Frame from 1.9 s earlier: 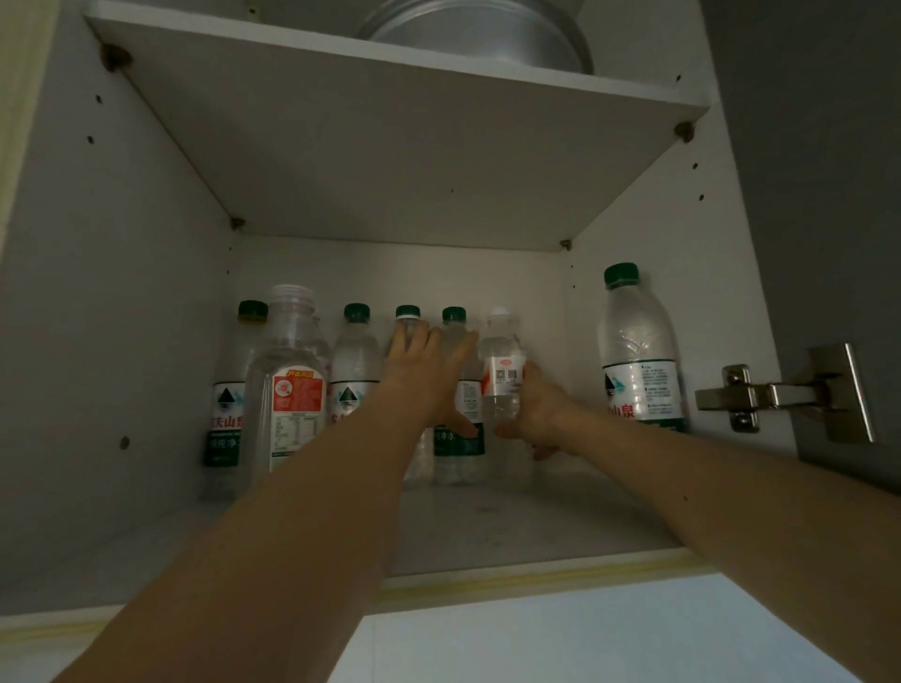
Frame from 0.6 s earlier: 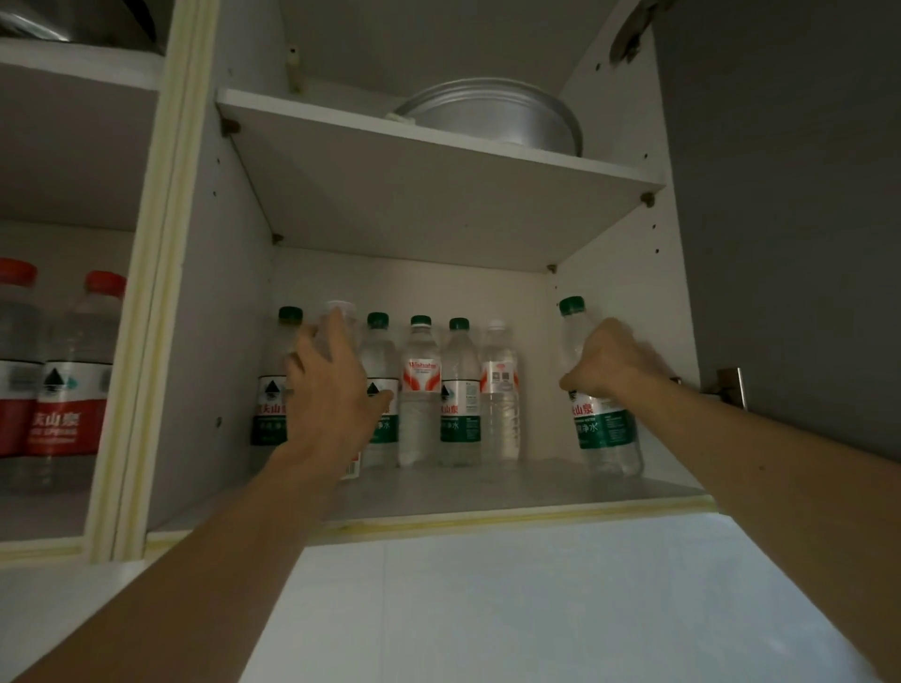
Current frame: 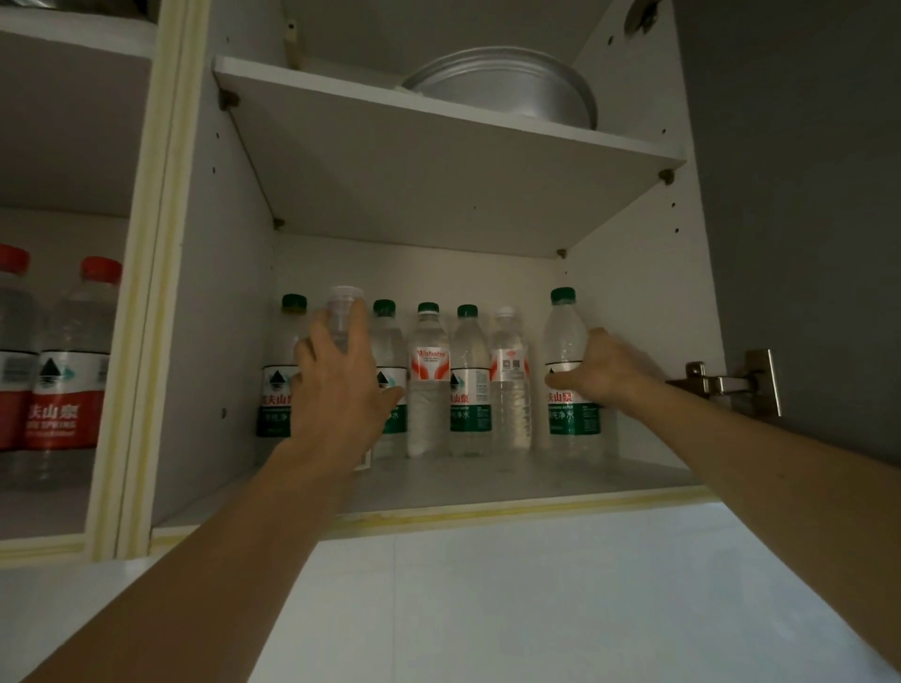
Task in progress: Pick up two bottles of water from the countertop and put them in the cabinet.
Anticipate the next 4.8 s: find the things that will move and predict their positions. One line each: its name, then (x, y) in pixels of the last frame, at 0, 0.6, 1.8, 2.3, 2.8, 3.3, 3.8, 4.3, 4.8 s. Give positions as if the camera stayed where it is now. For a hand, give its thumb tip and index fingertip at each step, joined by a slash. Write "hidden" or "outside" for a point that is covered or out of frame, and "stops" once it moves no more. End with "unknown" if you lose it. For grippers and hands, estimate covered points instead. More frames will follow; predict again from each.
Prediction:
green-label water bottle: (572, 377) (554, 380) stops
left hand: (401, 388)/(357, 297) (411, 401)/(368, 303) (364, 388)/(354, 356) outside unknown
right hand: (544, 383)/(573, 353) (546, 422)/(560, 392) (449, 403)/(450, 400) outside outside unknown

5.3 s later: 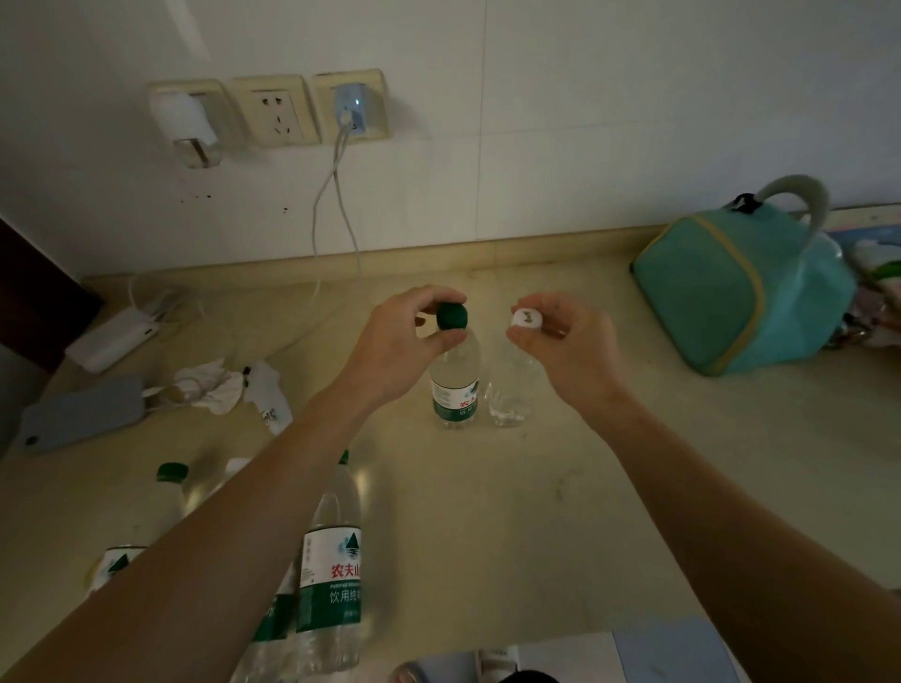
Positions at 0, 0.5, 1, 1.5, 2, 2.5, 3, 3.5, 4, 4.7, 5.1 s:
green-label water bottle: (453, 373) (455, 365) (454, 360) (431, 45) hidden hidden hidden hidden hidden hidden hidden
unlabeled clear bottle with white cap: (515, 373) (519, 364) (525, 360) (713, 42) hidden hidden hidden hidden hidden hidden hidden
left hand: (459, 333)/(464, 298) (479, 401)/(437, 342) (485, 396)/(449, 352) (503, 188)/(434, 74) unknown
right hand: (508, 331)/(518, 306) (490, 405)/(513, 354) (493, 397)/(512, 361) (548, 204)/(588, 139) unknown

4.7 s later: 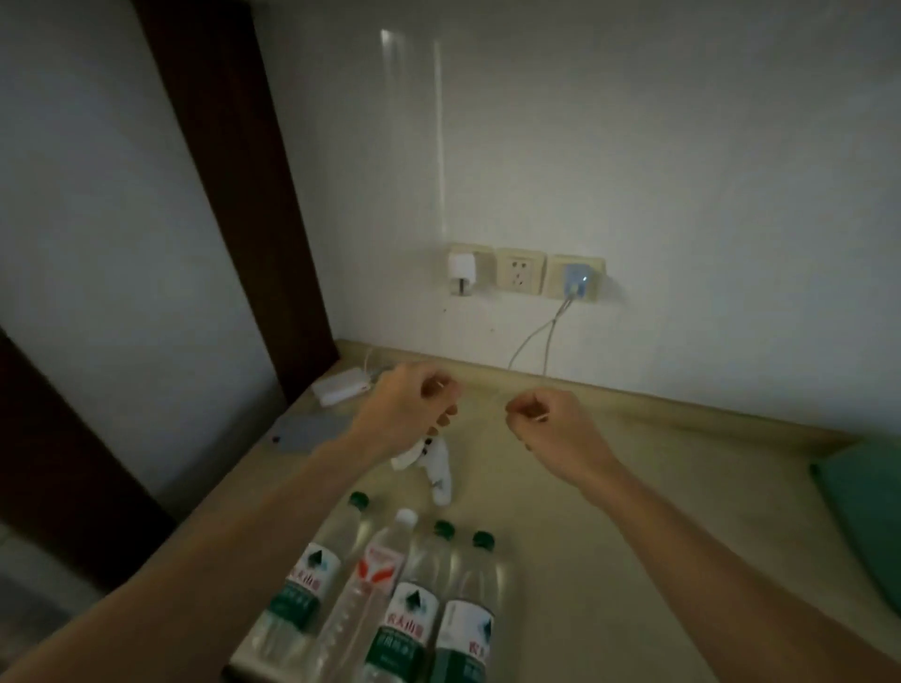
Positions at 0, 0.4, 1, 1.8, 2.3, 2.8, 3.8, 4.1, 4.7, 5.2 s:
green-label water bottle: (411, 608) (411, 608) (416, 608) (486, 469) (485, 473) (481, 474) outside hidden outside outside
green-label water bottle: (466, 620) (466, 620) (474, 597) (533, 461) (534, 461) (533, 464) outside hidden hidden hidden
left hand: (457, 382)/(458, 396) (446, 523)/(435, 516) (465, 512)/(463, 501) (499, 441)/(499, 406) (500, 496)/(477, 447) (503, 506)/(475, 465) (740, 80)/outside outside outside outside
right hand: (509, 413)/(501, 409) (473, 530)/(492, 519) (489, 517)/(489, 522) (537, 444)/(540, 422) (522, 489)/(543, 447) (512, 505)/(535, 471) (809, 135)/outside unknown

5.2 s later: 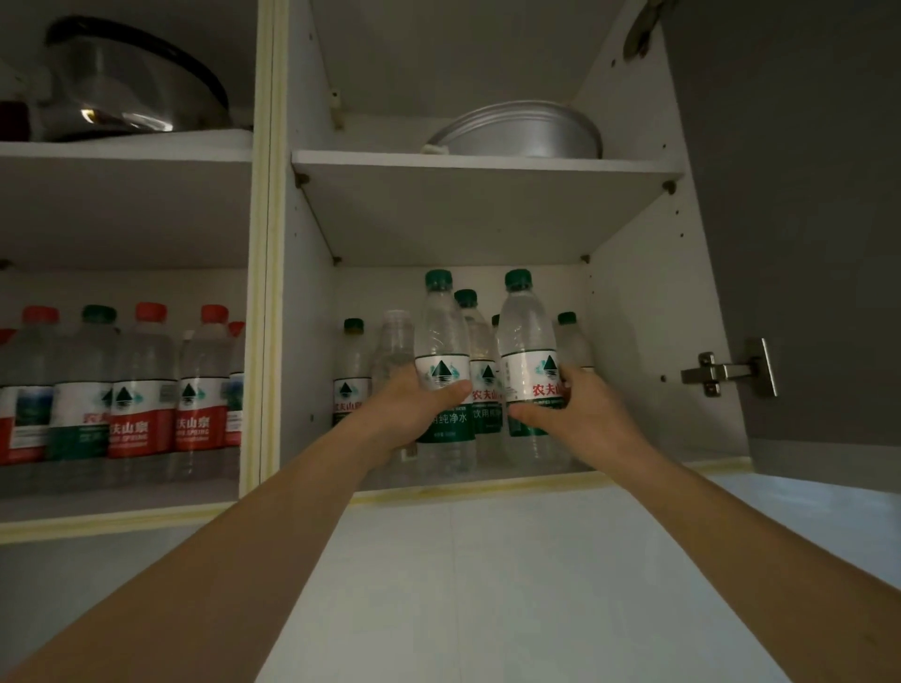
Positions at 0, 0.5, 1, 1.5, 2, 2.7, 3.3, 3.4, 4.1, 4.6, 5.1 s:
green-label water bottle: (445, 377) (481, 376) (485, 377) (498, 371) stops
green-label water bottle: (531, 372) (551, 374) (548, 377) (544, 368) stops
left hand: (471, 383)/(462, 381) (511, 389)/(490, 376) (508, 397)/(498, 388) (350, 446)/(356, 460) outside unknown
right hand: (508, 410)/(525, 382) (536, 416)/(547, 390) (546, 400)/(565, 380) (420, 557)/(407, 550) outside unknown

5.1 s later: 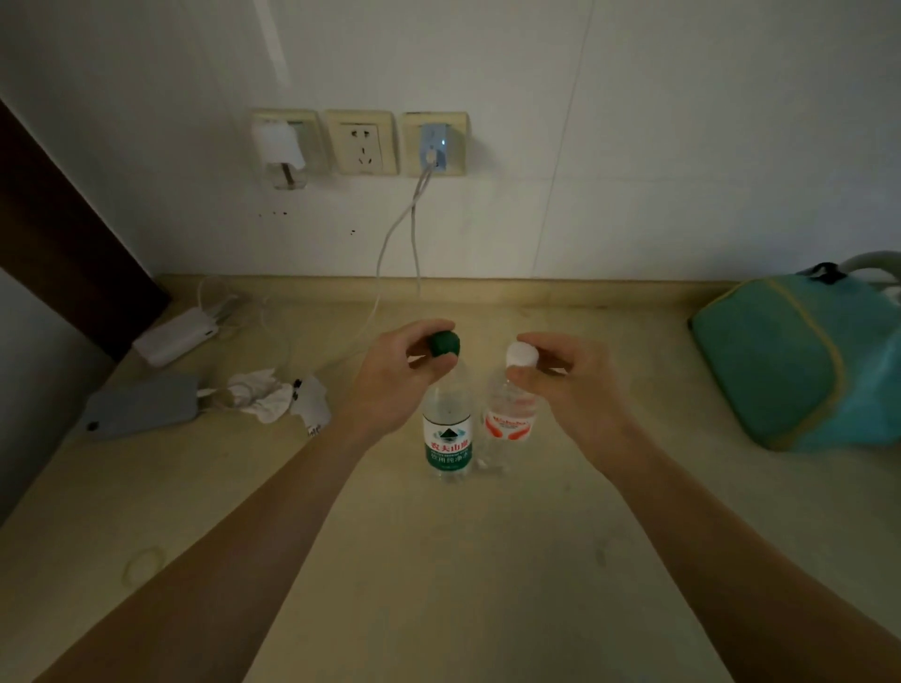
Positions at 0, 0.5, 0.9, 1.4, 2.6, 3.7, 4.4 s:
white-capped Wahaha bottle with red label: (508, 414) (503, 409) (511, 389) (507, 387) hidden hidden hidden
left hand: (450, 358)/(454, 325) (451, 378)/(455, 339) (463, 447)/(437, 387) (469, 436)/(433, 399) unknown
right hand: (508, 372)/(514, 339) (503, 373)/(512, 344) (509, 400)/(521, 347) (485, 433)/(503, 386) unknown

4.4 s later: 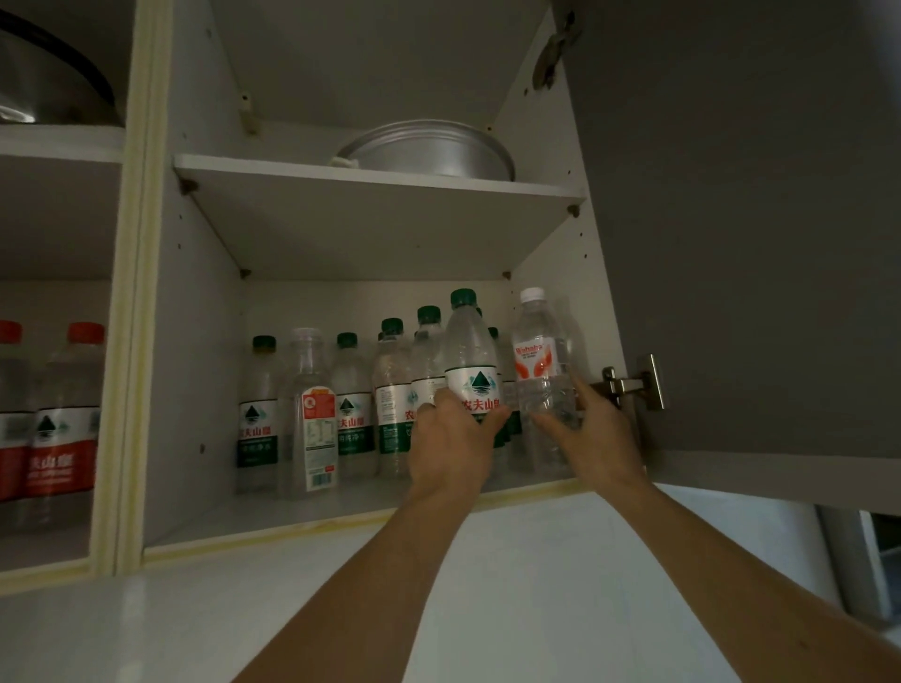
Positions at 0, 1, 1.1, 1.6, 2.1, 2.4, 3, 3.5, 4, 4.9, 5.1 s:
wide clear bottle with red label: (310, 415) (305, 412) (305, 413) (287, 415) (277, 410) (276, 412) (278, 420) (245, 428) (240, 436) (232, 408) (232, 408)
green-label water bottle: (394, 401) (394, 401) (394, 401) (383, 400) (348, 404) (327, 405) (333, 406) (300, 410) (295, 410) (290, 418) (290, 418)
white-capped Wahaha bottle with red label: (543, 380) (495, 364) stops
left hand: (504, 405)/(456, 402) (348, 418)/(306, 348) (339, 423)/(301, 347) (305, 423)/(282, 355) (322, 408)/(254, 360) (314, 409)/(240, 358) (276, 438)/(307, 338) (240, 409)/(266, 346) (248, 425)/(263, 329) (313, 351)/(302, 307) (376, 343)/(358, 305)
right hand: (531, 417)/(547, 377) (350, 319)/(357, 284) (353, 315)/(361, 283) (371, 334)/(388, 316) (346, 322)/(354, 322) (323, 325)/(334, 321) (323, 443)/(330, 412) (293, 452)/(307, 417) (290, 451)/(304, 415) (359, 380)/(366, 357) (447, 367)/(459, 326)

